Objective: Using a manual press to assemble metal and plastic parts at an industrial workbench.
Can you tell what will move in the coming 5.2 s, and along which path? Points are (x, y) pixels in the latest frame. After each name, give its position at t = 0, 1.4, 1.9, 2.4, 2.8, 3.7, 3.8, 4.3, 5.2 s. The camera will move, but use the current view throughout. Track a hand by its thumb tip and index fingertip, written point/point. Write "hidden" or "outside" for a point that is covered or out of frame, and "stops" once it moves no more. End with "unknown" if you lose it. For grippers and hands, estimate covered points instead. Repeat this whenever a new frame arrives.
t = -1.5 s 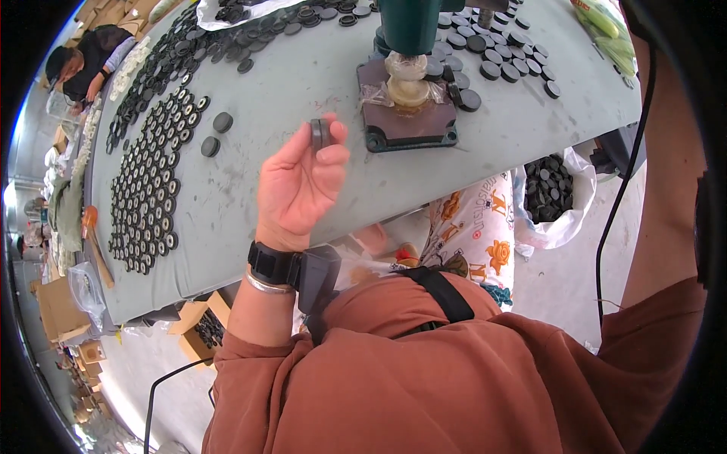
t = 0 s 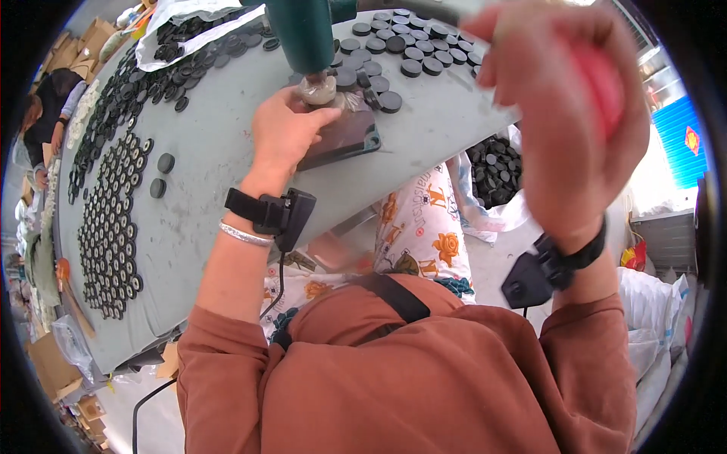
press lever with red knob: hidden hidden hidden hidden hidden (518, 166) (575, 36) (564, 71) (533, 141)
black plastic wheel: (166, 163) hidden (230, 148) (303, 110) (319, 99) hidden hidden hidden hidden
black plastic wheel: (158, 188) (158, 188) (158, 188) (158, 188) (158, 188) (158, 188) (158, 188) (277, 124) (319, 103)
left hand: (336, 109)/(316, 104) (197, 165)/(181, 156) (240, 156)/(221, 136) (316, 116)/(275, 86) (328, 107)/(274, 79) (176, 171)/(151, 164) (181, 170)/(156, 165) (288, 130)/(251, 101) (311, 126)/(256, 86)

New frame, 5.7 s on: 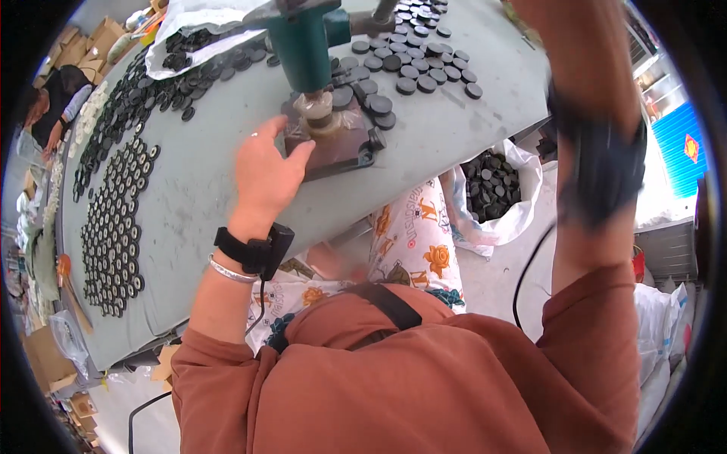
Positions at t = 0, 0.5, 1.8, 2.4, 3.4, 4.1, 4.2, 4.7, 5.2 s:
black plastic wheel: hidden hidden (303, 114) (358, 70) (403, 73) (424, 50) hidden hidden hidden
left hand: (306, 144)/(281, 116) (276, 150)/(260, 130) (289, 105)/(290, 98) (282, 112)/(287, 111) (286, 113)/(289, 107) (287, 112)/(289, 103) (286, 112)/(287, 105) (285, 116)/(287, 110) (286, 121)/(287, 112)
right hand: outside (431, 12)/(437, 15) (375, 54)/(374, 37) (370, 66)/(360, 71) (415, 61)/(394, 57) (419, 67)/(427, 47) (387, 121)/(389, 80) (390, 98)/(380, 75) (312, 56)/(308, 50)

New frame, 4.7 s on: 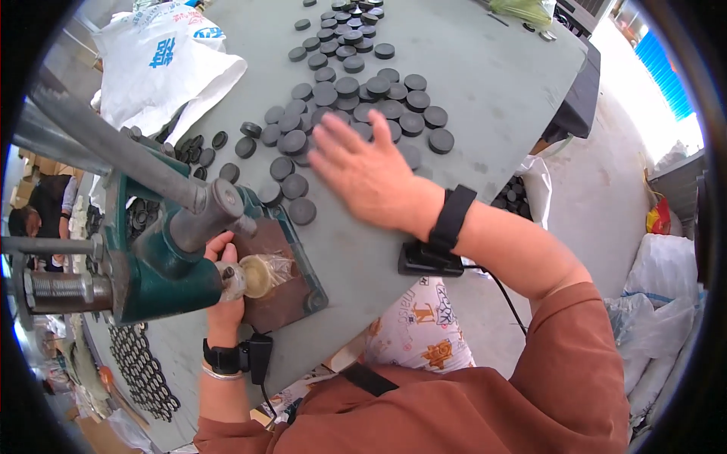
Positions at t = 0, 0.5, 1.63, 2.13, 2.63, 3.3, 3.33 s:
black plastic wheel: (229, 173) (229, 173) (248, 117) hidden hidden hidden hidden
bunch of black plastic wheels: (292, 187) (292, 187) (292, 187) (287, 195) (299, 163) (337, 75) (332, 75)
left hand: (229, 251)/(231, 238) (231, 260)/(230, 243) (234, 259)/(234, 241) (229, 276)/(225, 258) (235, 352)/(239, 343) (263, 359)/(264, 352) (264, 359)/(264, 352)
right hand: (338, 185)/(316, 158) (235, 155)/(229, 145) (258, 118)/(244, 118) (278, 168)/(270, 161) (290, 220)/(262, 196) (328, 115)/(311, 104) (326, 111)/(310, 99)

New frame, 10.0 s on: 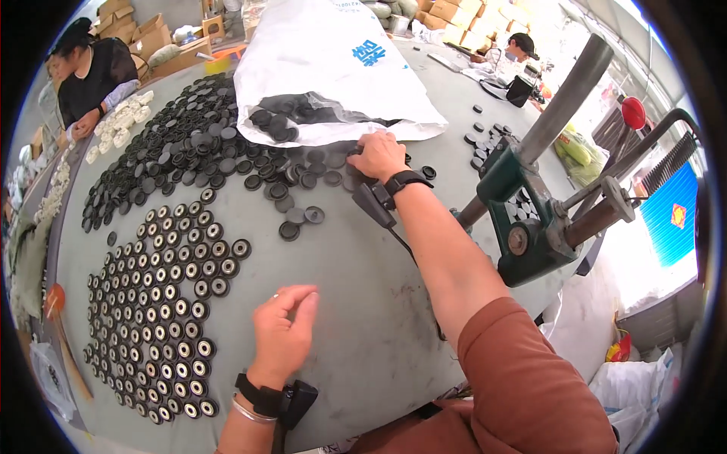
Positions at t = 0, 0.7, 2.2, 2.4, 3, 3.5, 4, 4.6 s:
black plastic cap: hidden hidden hidden hidden hidden hidden (248, 217) (251, 239)
wheel half with metal bearing: hidden (332, 198) (254, 312) stops
bunch of black plastic caps: (301, 176) (301, 176) (248, 159) (234, 137) (230, 144) stops
left hand: (309, 298)/(313, 290) (299, 292)/(304, 289) (290, 298)/(290, 288) (303, 298)/(304, 291) (305, 296)/(305, 287) (296, 297)/(286, 279) (314, 313)/(311, 304) (321, 314)/(320, 308)
right hand: (362, 158)/(367, 148) (331, 205)/(338, 179) (225, 184)/(264, 147) (230, 141)/(263, 111) (230, 170)/(217, 164) (240, 152)/(240, 145) (245, 212)/(246, 212) (243, 235)/(255, 232)

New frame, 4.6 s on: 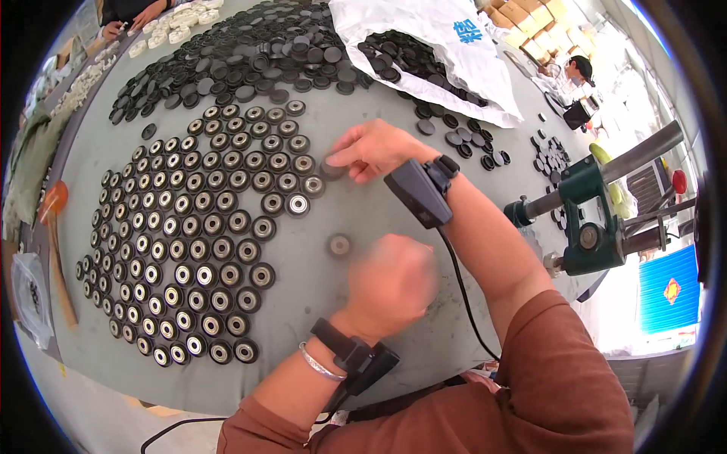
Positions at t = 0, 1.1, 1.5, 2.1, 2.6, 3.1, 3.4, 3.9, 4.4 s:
black plastic cap: (333, 166) (374, 185) stops
black plastic cap: hidden (381, 229) (391, 220) (341, 242) (363, 242) (410, 250) stops
white woven sack of caps: (423, 48) (423, 48) (423, 48) (423, 48) (423, 48) (433, 32) (422, 35) (423, 42) (418, 43)
left hand: (416, 259)/(425, 252) (395, 235)/(380, 209) (378, 238)/(377, 212) (312, 219)/(314, 230) (344, 224)/(351, 232) (376, 238)/(375, 243) (372, 252)/(370, 250) (387, 250)/(381, 241) (387, 252)/(379, 242)
right hand: (328, 158)/(337, 160) (395, 183)/(394, 171) (408, 227)/(395, 206) (344, 232)/(349, 229) (371, 238)/(380, 236) (423, 82)/(421, 81) (441, 61)/(450, 54) (399, 42)/(407, 29) (398, 58)/(402, 52)

